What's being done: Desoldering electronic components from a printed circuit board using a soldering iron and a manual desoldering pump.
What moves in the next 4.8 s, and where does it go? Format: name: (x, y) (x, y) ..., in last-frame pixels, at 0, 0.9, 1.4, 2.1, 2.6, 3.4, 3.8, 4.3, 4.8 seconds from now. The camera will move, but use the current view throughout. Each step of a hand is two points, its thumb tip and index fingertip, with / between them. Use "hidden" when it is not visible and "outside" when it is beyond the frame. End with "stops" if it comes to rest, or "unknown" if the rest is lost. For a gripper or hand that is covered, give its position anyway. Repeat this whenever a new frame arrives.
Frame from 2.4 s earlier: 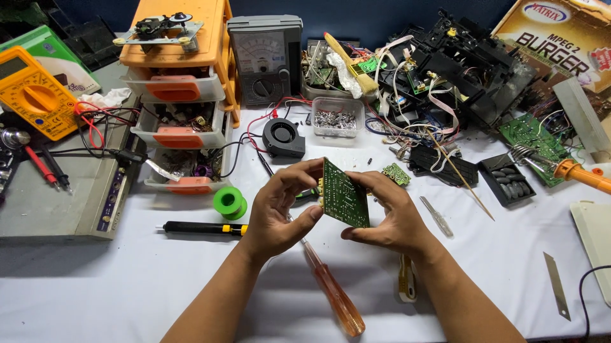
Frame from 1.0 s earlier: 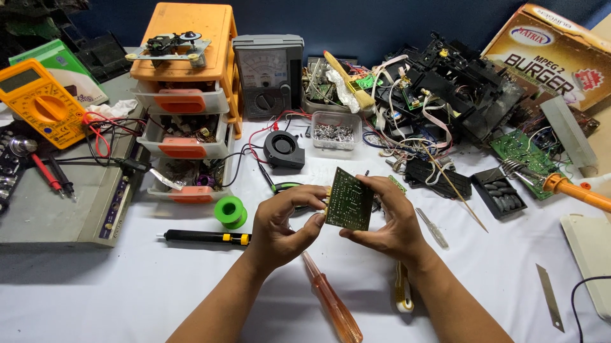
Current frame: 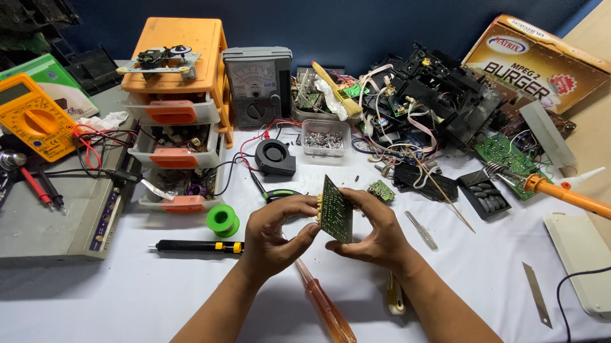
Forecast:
green printed circuit board: (336, 210) (337, 210) (341, 215) (343, 214) (342, 208) (342, 218) (342, 218) (373, 193) (356, 190)
left hand: (317, 224)/(314, 214) (314, 224)/(312, 215) (315, 227)/(316, 218) (319, 224)/(318, 214) (317, 217)/(319, 203) (319, 230)/(316, 220) (319, 230)/(315, 223) (313, 209)/(308, 203) (308, 219)/(308, 212)
right hand: (330, 246)/(341, 192) (329, 246)/(343, 187) (334, 242)/(340, 188) (333, 242)/(344, 191) (333, 235)/(347, 185) (334, 244)/(340, 193) (334, 247)/(341, 194) (352, 223)/(375, 174) (343, 217)/(363, 168)

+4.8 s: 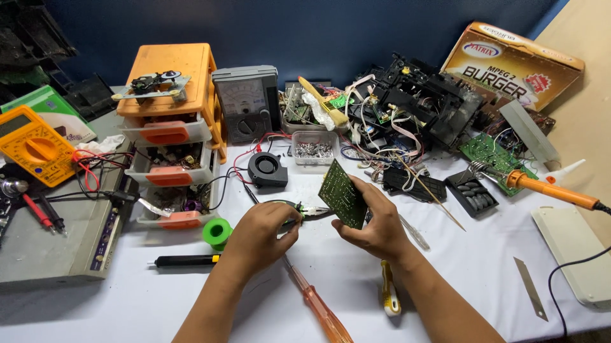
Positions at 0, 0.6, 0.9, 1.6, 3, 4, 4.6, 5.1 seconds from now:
green printed circuit board: (343, 195) (314, 225) (312, 228) (319, 239) (319, 239) (307, 232) (307, 232) (322, 208)
left hand: (300, 226)/(300, 220) (264, 190)/(260, 187) (271, 195)/(268, 188) (310, 225)/(315, 218) (290, 207)/(290, 199) (288, 209)/(288, 191) (288, 210)/(290, 191) (271, 199)/(269, 175)
right hand: (333, 222)/(349, 174) (323, 253)/(322, 206) (317, 259)/(320, 209) (318, 228)/(311, 221) (385, 208)/(383, 198) (311, 278)/(303, 210) (307, 271)/(303, 210) (320, 232)/(320, 181)

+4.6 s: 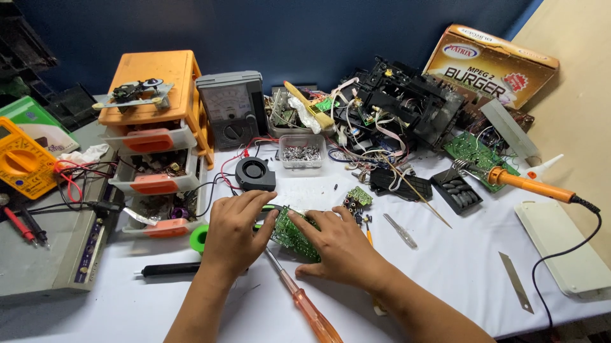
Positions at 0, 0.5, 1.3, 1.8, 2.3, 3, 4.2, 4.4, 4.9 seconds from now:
green printed circuit board: (294, 234) (307, 211) (310, 210) (310, 211) (306, 214) (309, 213) (297, 197) (295, 199) (293, 212)
left hand: (275, 214)/(276, 195) (257, 203)/(254, 179) (296, 225)/(295, 200) (302, 228)/(304, 209) (291, 217)/(296, 217) (288, 216)/(295, 210) (283, 221)/(274, 193) (284, 231)/(276, 199) (283, 241)/(277, 212)
right hand: (297, 274)/(290, 213) (308, 234)/(306, 184) (309, 232)/(312, 181) (311, 232)/(314, 187) (313, 231)/(309, 187) (317, 231)/(308, 187) (318, 213)/(317, 188) (315, 218)/(316, 189) (318, 227)/(311, 195)

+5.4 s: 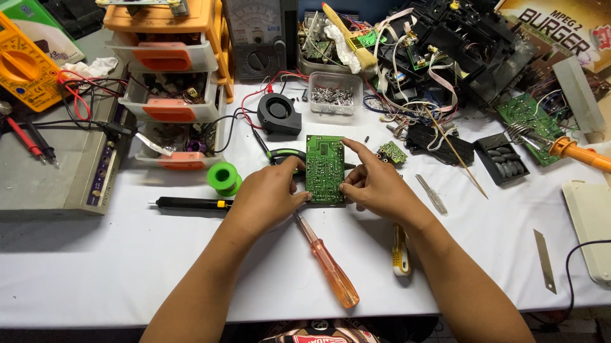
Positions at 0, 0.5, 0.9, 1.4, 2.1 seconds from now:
green printed circuit board: (325, 170) (324, 171) (321, 169) (338, 145) (324, 165)
green and black pliers: (291, 157) (291, 157) (290, 163) (308, 158) (300, 163)
left hand: (303, 198)/(301, 169) (300, 190)/(300, 165) (275, 180)/(279, 168) (302, 173)/(305, 165) (288, 166)/(295, 151)
right hand: (345, 191)/(343, 144) (345, 193)/(338, 146) (342, 189)/(338, 147) (357, 170)/(361, 132) (345, 185)/(343, 146)

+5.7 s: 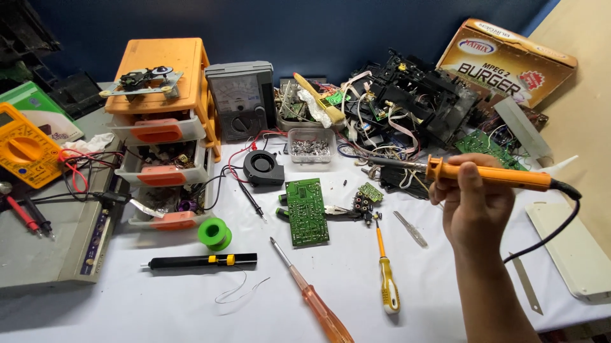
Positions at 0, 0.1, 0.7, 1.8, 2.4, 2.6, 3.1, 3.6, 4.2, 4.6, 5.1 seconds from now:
orange soldering iron: (449, 171) (444, 174) (413, 193) (410, 206) (400, 226) (396, 230) (389, 235) (387, 239) (384, 243) stops
thin piece of solder wire: (239, 290) (239, 290) (247, 292) (283, 230) hidden hidden hidden hidden hidden hidden hidden
right hand: (468, 165)/(454, 164) (462, 166)/(447, 167) (426, 188)/(415, 187) (417, 201)/(409, 199) (402, 218)/(396, 218) (397, 222)/(392, 224) (390, 226)/(385, 229) (387, 233)/(385, 236) (383, 236)/(381, 239) stops

